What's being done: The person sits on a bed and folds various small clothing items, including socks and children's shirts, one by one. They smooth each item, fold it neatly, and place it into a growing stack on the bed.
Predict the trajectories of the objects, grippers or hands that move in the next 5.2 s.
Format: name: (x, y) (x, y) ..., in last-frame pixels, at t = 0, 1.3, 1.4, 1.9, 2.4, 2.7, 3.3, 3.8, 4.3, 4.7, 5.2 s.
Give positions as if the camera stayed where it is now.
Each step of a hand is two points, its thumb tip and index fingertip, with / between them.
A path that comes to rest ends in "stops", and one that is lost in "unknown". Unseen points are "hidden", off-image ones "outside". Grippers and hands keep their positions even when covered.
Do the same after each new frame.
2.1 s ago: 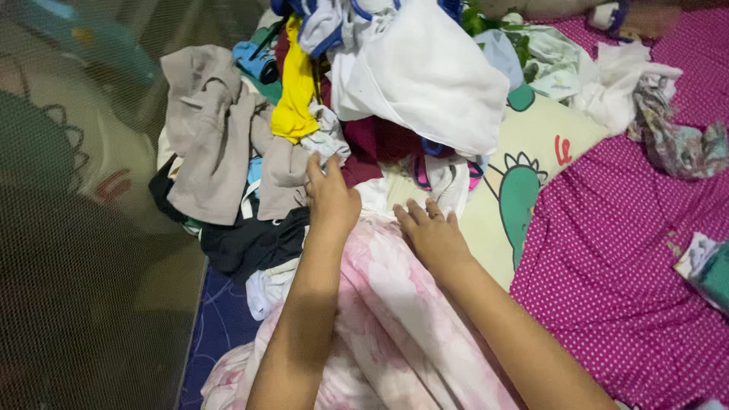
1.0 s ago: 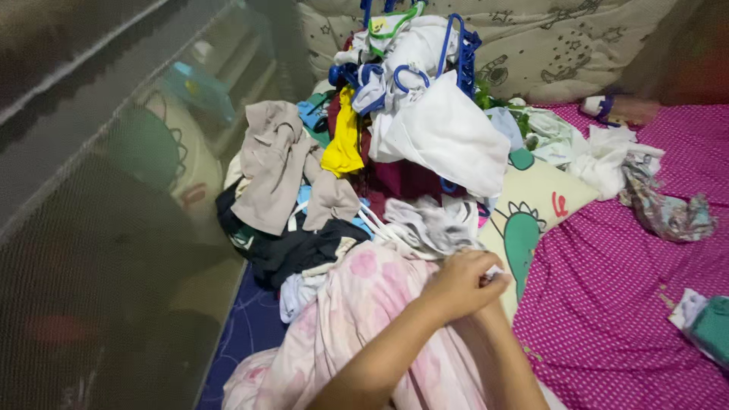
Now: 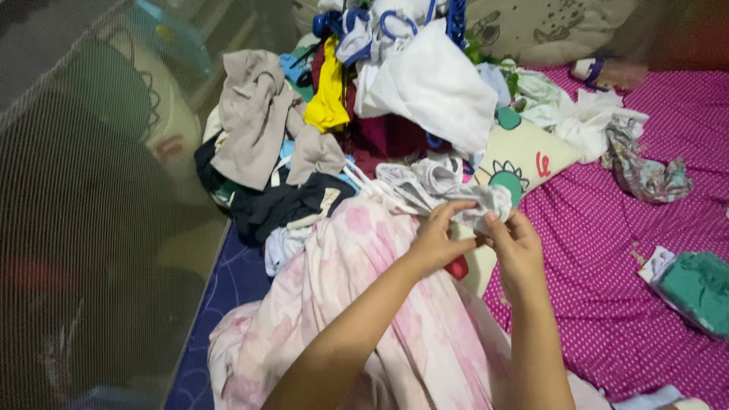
light grey underwear: (447, 191) (465, 203) (467, 204) (476, 218) (523, 218) (542, 217) (527, 243) (551, 251) (555, 268) (527, 251) (497, 238)
left hand: (476, 245)/(469, 209) (462, 260)/(450, 222) (457, 248)/(446, 220) (436, 233)/(439, 227) (446, 179)/(475, 177) (476, 174)/(488, 171) (451, 191)/(468, 188) (501, 217)/(481, 201) (472, 241)/(465, 231) (490, 218)/(482, 206) (495, 225)/(501, 207)
right hand: (492, 217)/(486, 211) (555, 207)/(535, 196) (553, 210)/(537, 200) (541, 236)/(569, 212) (603, 246)/(610, 235) (639, 251)/(646, 246) (652, 281)/(638, 269) (613, 299)/(623, 281) (692, 320)/(699, 307) (606, 254)/(618, 249) (510, 223)/(525, 212)

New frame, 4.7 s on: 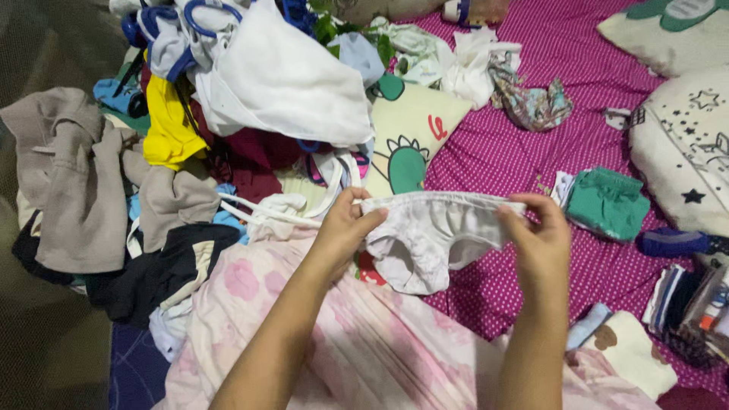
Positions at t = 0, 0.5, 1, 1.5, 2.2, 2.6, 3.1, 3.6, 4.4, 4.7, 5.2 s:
light grey underwear: (431, 233) (392, 238) (400, 243) (416, 241) (407, 254) (400, 207) (395, 210) (398, 218) (364, 211) (370, 214) (371, 239)
left hand: (384, 213)/(373, 201) (386, 223)/(389, 198) (391, 219)/(394, 198) (381, 222)/(389, 202) (411, 249)/(404, 239) (373, 211)/(366, 202) (379, 211)/(383, 196) (405, 236)/(403, 222) (337, 191)/(332, 174) (337, 204)/(352, 175) (350, 230)/(360, 191)
right hand: (502, 207)/(511, 197) (397, 220)/(406, 202) (418, 224)/(427, 186) (434, 220)/(439, 203) (420, 230)/(417, 209) (365, 269)/(384, 216) (392, 227)/(387, 213) (403, 220)/(427, 194) (382, 261)/(385, 220) (380, 245)/(379, 216) (386, 273)/(362, 227)

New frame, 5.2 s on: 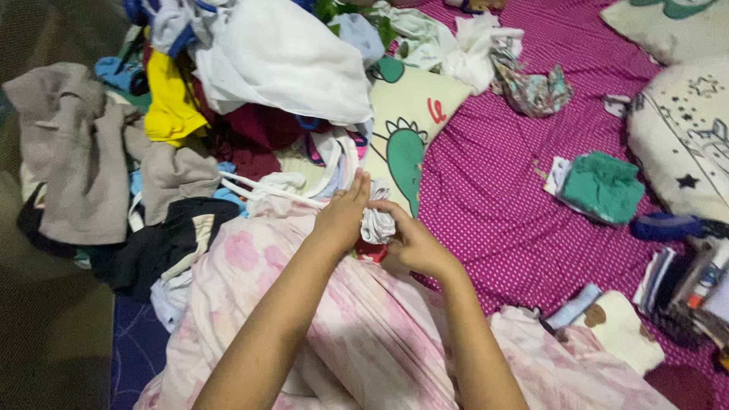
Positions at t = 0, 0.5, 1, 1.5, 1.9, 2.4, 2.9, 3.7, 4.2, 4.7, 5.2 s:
light grey underwear: (377, 219) (381, 221) (381, 216) (381, 200) (370, 195) (377, 191) (371, 208) (371, 201) (388, 198) stops
left hand: (356, 211)/(367, 172) (377, 211)/(373, 185) (370, 205)/(374, 191) (363, 195)/(366, 189) (357, 191)/(356, 190) (374, 180)/(376, 180) (366, 180)/(371, 183) (370, 184)/(372, 187) (393, 219)/(394, 194) (395, 209)/(392, 186) (399, 204)/(391, 185)
right hand: (391, 251)/(368, 205) (397, 239)/(387, 214) (391, 232)/(382, 203) (384, 211)/(396, 195) (372, 213)/(377, 191) (382, 212)/(382, 199) (383, 223)/(375, 205) (376, 218)/(377, 207) (379, 226)/(388, 199) (413, 196)/(416, 177) (405, 200)/(409, 194)

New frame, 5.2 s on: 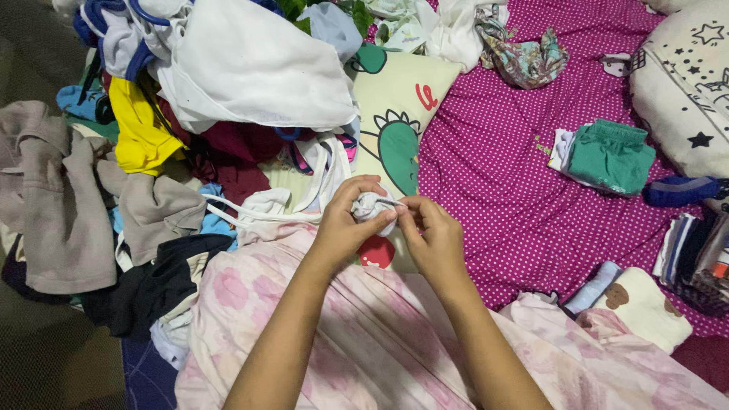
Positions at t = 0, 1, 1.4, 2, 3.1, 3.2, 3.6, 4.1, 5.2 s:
light grey underwear: (375, 210) (368, 208) (362, 205) (385, 212) (380, 212) (377, 211) (369, 210) (401, 219) (584, 233)
left hand: (394, 215)/(382, 196) (372, 209)/(377, 189) (355, 210)/(360, 174) (374, 208)/(387, 186) (368, 205)/(361, 207) (362, 207)/(357, 201) (352, 215)/(359, 194) (387, 210)/(403, 200) (483, 255)/(488, 234)
right hand: (400, 210)/(404, 202) (378, 228)/(380, 219) (379, 235)/(384, 219) (398, 224)/(403, 206) (387, 229)/(388, 222) (382, 235)/(384, 224) (377, 241)/(372, 219) (407, 228)/(405, 200) (623, 235)/(630, 238)

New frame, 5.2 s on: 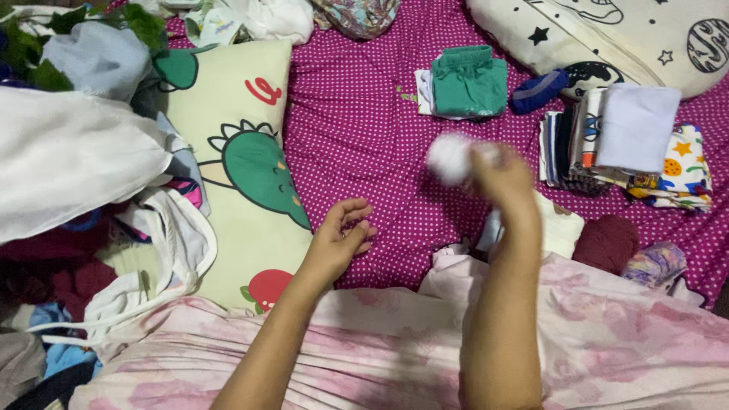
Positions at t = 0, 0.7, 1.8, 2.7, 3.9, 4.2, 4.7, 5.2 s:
light grey underwear: (456, 158) (505, 134) stops
white garment with long straps: (169, 239) (169, 239) (128, 207) (176, 210) (212, 267) stops
pink and navy garment: (186, 191) (186, 191) (186, 191) (186, 191) (218, 224) (217, 219) (187, 231) hidden
large white cloth: (71, 162) (71, 162) (71, 162) (71, 162) (71, 162) (71, 162) (51, 155) (180, 186)
left hand: (364, 226)/(364, 203) (303, 227)/(304, 202) (169, 255)/(147, 243) (223, 264)/(191, 240) (167, 211)/(177, 215) (160, 235)/(152, 228) (145, 248)/(103, 238) (105, 232)/(76, 227)
right hand: (475, 151)/(486, 149) (310, 220)/(308, 187) (131, 262)/(129, 249) (207, 232)/(211, 215) (202, 293)/(203, 276) (166, 298)/(171, 287) (90, 205)/(69, 194) (220, 231)/(197, 225)

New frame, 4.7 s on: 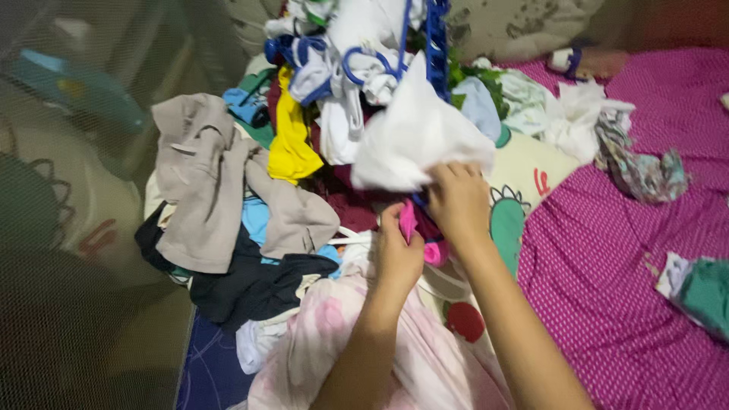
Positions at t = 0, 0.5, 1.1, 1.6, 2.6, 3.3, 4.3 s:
large white cloth: (419, 137) (456, 208) (398, 225) (361, 217) stops
small white printed shirt: (376, 71) (376, 71) (376, 71) (376, 71) (439, 200) (580, 292) (623, 306)
left hand: (415, 231)/(400, 204) (424, 208)/(402, 189) (349, 221)/(335, 209) (334, 153)/(299, 140) (395, 156)/(428, 163) (478, 289)/(493, 267) (518, 310)/(539, 293)
right hand: (430, 186)/(428, 172) (469, 263)/(458, 246) (437, 285)/(429, 276) (335, 147)/(344, 97) (470, 186)/(456, 181) (676, 283)/(656, 281) (609, 318)/(621, 300)

